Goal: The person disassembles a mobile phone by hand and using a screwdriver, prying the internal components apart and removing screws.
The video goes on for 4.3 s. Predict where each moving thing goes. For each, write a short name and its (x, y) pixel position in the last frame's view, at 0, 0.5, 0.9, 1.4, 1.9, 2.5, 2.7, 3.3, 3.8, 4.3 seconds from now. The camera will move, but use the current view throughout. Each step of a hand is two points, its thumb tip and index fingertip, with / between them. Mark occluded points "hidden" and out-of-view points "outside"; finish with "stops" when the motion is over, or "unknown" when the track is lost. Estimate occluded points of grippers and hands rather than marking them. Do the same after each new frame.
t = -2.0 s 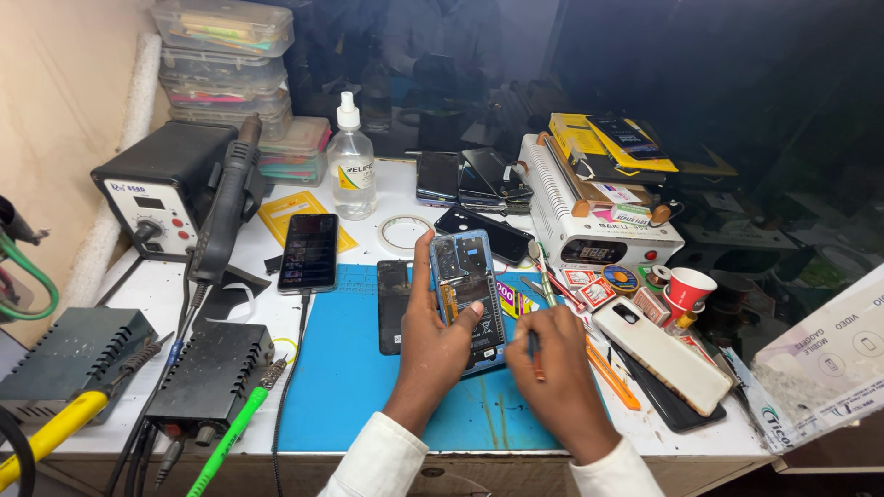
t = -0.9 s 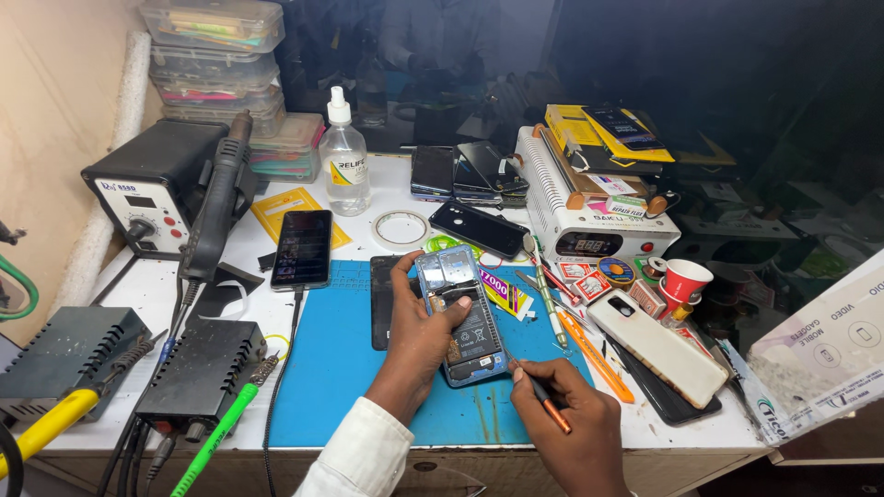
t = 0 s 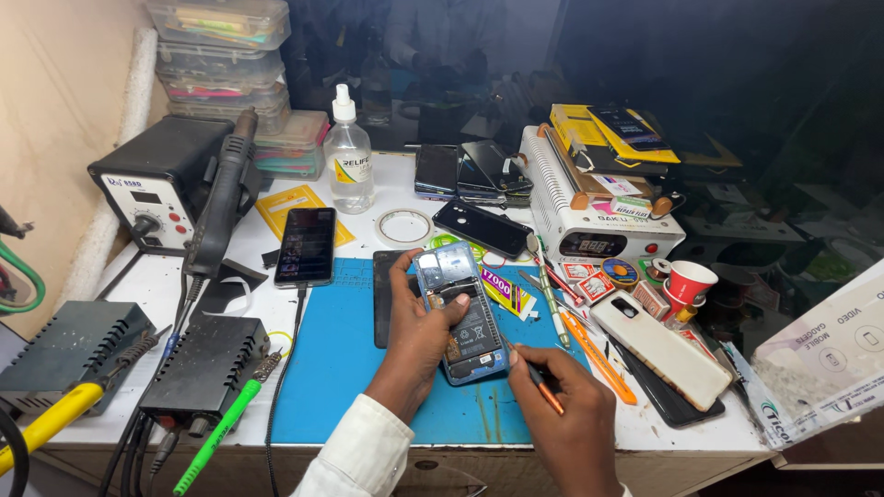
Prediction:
black and copper precision knife: (536, 378) (521, 331) (533, 368) (541, 356) (536, 326) (557, 313) (545, 316) (559, 304) (543, 335) (540, 344)
left hand: (467, 301)/(425, 253) (470, 305)/(431, 253) (468, 303)/(428, 252) (465, 300)/(423, 251) (481, 301)/(436, 235) (485, 305)/(444, 237) (484, 302)/(441, 235) (492, 308)/(453, 241) (482, 287)/(449, 254) (480, 289)/(453, 257)
right hand: (516, 363)/(522, 352) (499, 311)/(503, 306) (511, 348)/(514, 343) (518, 330)/(515, 319) (505, 310)/(499, 302) (545, 285)/(510, 299) (508, 305)/(507, 297) (530, 278)/(519, 279) (525, 321)/(530, 300) (517, 329)/(520, 314)

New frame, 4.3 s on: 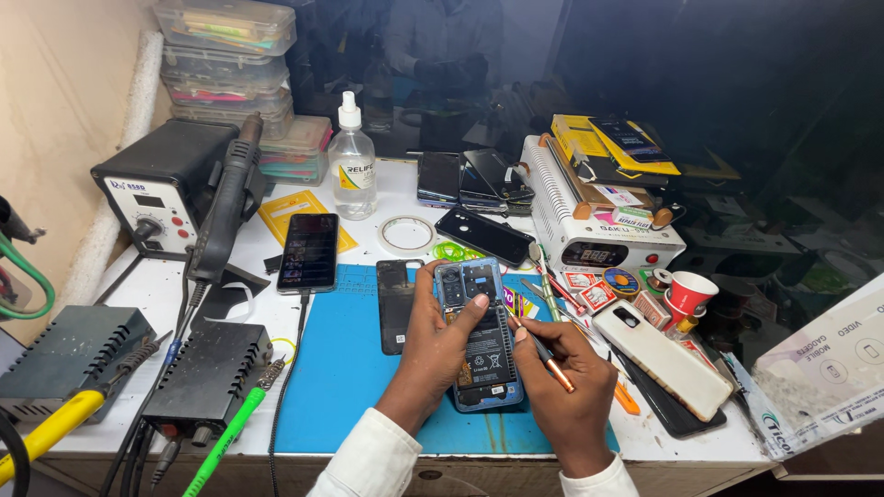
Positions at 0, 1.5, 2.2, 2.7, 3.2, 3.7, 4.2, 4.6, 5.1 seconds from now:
black and copper precision knife: (543, 353) (536, 348) (535, 343) (536, 333) (533, 326) (534, 326) (544, 294) (515, 260) (543, 286)
right hand: (521, 338)/(523, 323) (516, 333)/(518, 317) (515, 324)/(516, 312) (517, 317)/(518, 304) (515, 313)/(517, 298) (516, 313)/(516, 299) (513, 291)/(514, 270) (502, 289)/(505, 271) (526, 287)/(524, 286)

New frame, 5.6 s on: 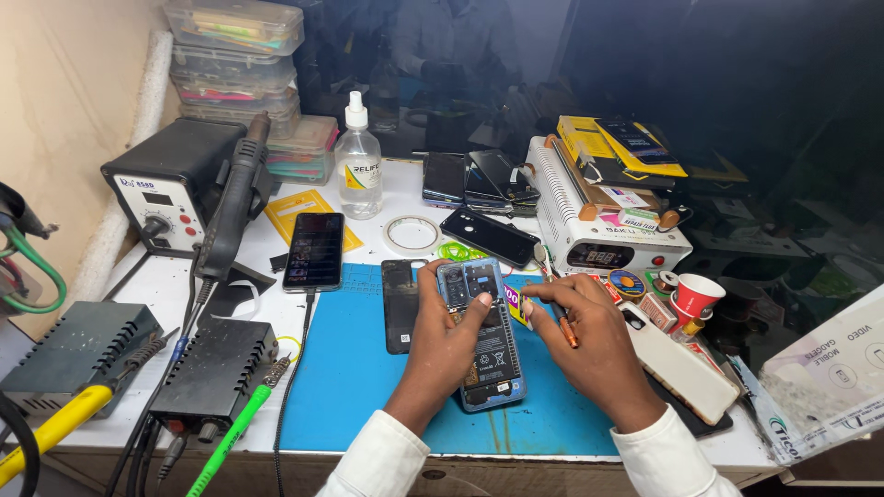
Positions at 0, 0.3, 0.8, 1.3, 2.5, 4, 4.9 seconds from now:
blue opened smartphone: (481, 334) (481, 334) (455, 323) (439, 312) (483, 362) (460, 331) (478, 349)
black and copper precision knife: (557, 308) (535, 303) (579, 316) (546, 369) stops
white and green toothbrush: (551, 291) (551, 291) (551, 291) (555, 300) (515, 286) (553, 397) (571, 244)
left hand: (486, 297)/(460, 264) (488, 298)/(459, 262) (451, 288)/(414, 266) (427, 268)/(425, 258) (478, 285)/(532, 311) (416, 263)/(465, 238) (497, 317)/(497, 252)
right hand: (528, 312)/(528, 292) (512, 299)/(510, 281) (548, 300)/(561, 308) (552, 282)/(558, 276) (535, 289)/(517, 287) (595, 398)/(582, 380) (585, 258)/(583, 246)

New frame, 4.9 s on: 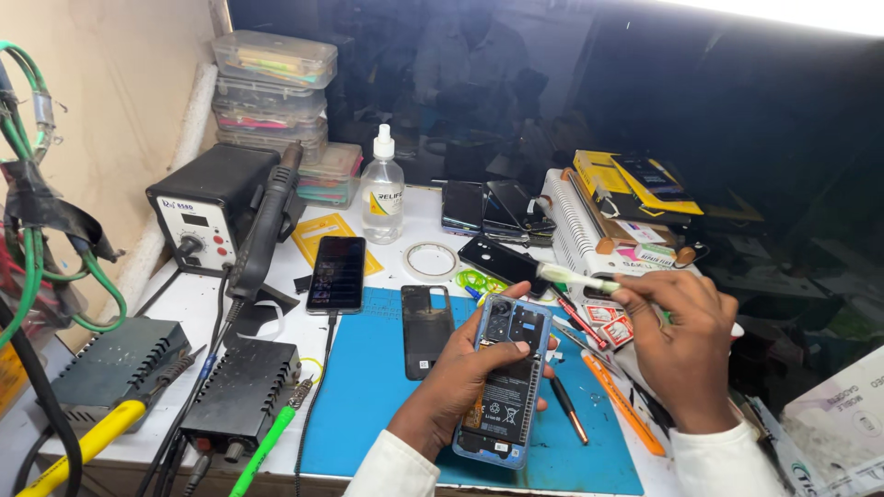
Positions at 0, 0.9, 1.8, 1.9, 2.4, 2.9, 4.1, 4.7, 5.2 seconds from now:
blue opened smartphone: (503, 382) (419, 324) (421, 372) (425, 389) (452, 423) (488, 421) (489, 405) stops
white and green toothbrush: (597, 283) (580, 336) stops
red precision screwdriver: (581, 323) (581, 323) (581, 323) (581, 323) (581, 323) (578, 307) (491, 332) (486, 338) (476, 346)
left hand: (523, 351)/(522, 287) (367, 287)/(388, 280) (392, 363)/(356, 338) (399, 372)/(359, 341) (424, 435)/(373, 374) (456, 474)/(415, 381) (466, 447)/(448, 366) stops
right hand: (609, 297)/(607, 285) (480, 413)/(481, 388) (511, 493)/(500, 445) (546, 495)/(545, 416) (626, 347)/(622, 337) (581, 326)/(592, 315) (482, 344)/(511, 286) (483, 350)/(502, 300) (480, 346)/(481, 310)

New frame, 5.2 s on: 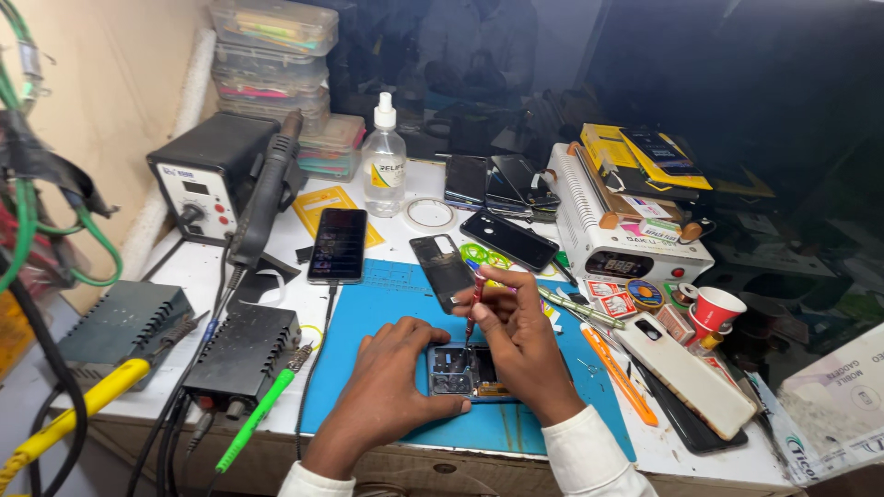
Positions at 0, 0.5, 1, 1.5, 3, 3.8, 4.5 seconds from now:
red precision screwdriver: (472, 312) (474, 306) (482, 310) (484, 309) (476, 299) (494, 313) (489, 337)
left hand: (462, 411)/(445, 339) (461, 413)/(444, 340) (466, 400)/(445, 334) (463, 395)/(446, 332) (462, 351)/(450, 347) (462, 359)/(462, 346) (451, 368)/(453, 344)
right hand: (476, 312)/(478, 278) (489, 288)/(485, 271) (490, 297)/(499, 276) (476, 307)/(496, 273) (472, 304)/(489, 267) (489, 315)/(498, 272) (489, 324)/(509, 284)

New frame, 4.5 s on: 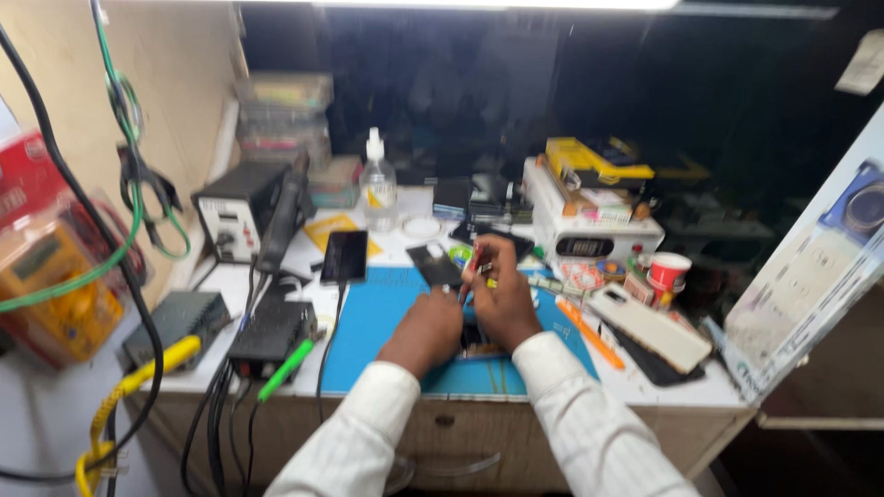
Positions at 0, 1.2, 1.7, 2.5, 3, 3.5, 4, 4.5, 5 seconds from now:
red precision screwdriver: (468, 283) (495, 263) (485, 263) (462, 284) (462, 285) (462, 292) (456, 291) (457, 292) (467, 294)
left hand: (449, 327)/(449, 309) (448, 339)/(448, 310) (437, 297)/(441, 301) (438, 300)/(440, 300) (438, 299)/(439, 299) (440, 300)/(439, 301) (442, 303)/(439, 302) stops
right hand: (467, 274)/(478, 242) (495, 253)/(510, 230) (487, 254)/(501, 229) (458, 282)/(465, 252) (447, 288)/(459, 255) (454, 284)/(465, 257) (459, 286)/(458, 261) (460, 280)/(458, 260) (462, 284)/(471, 259)

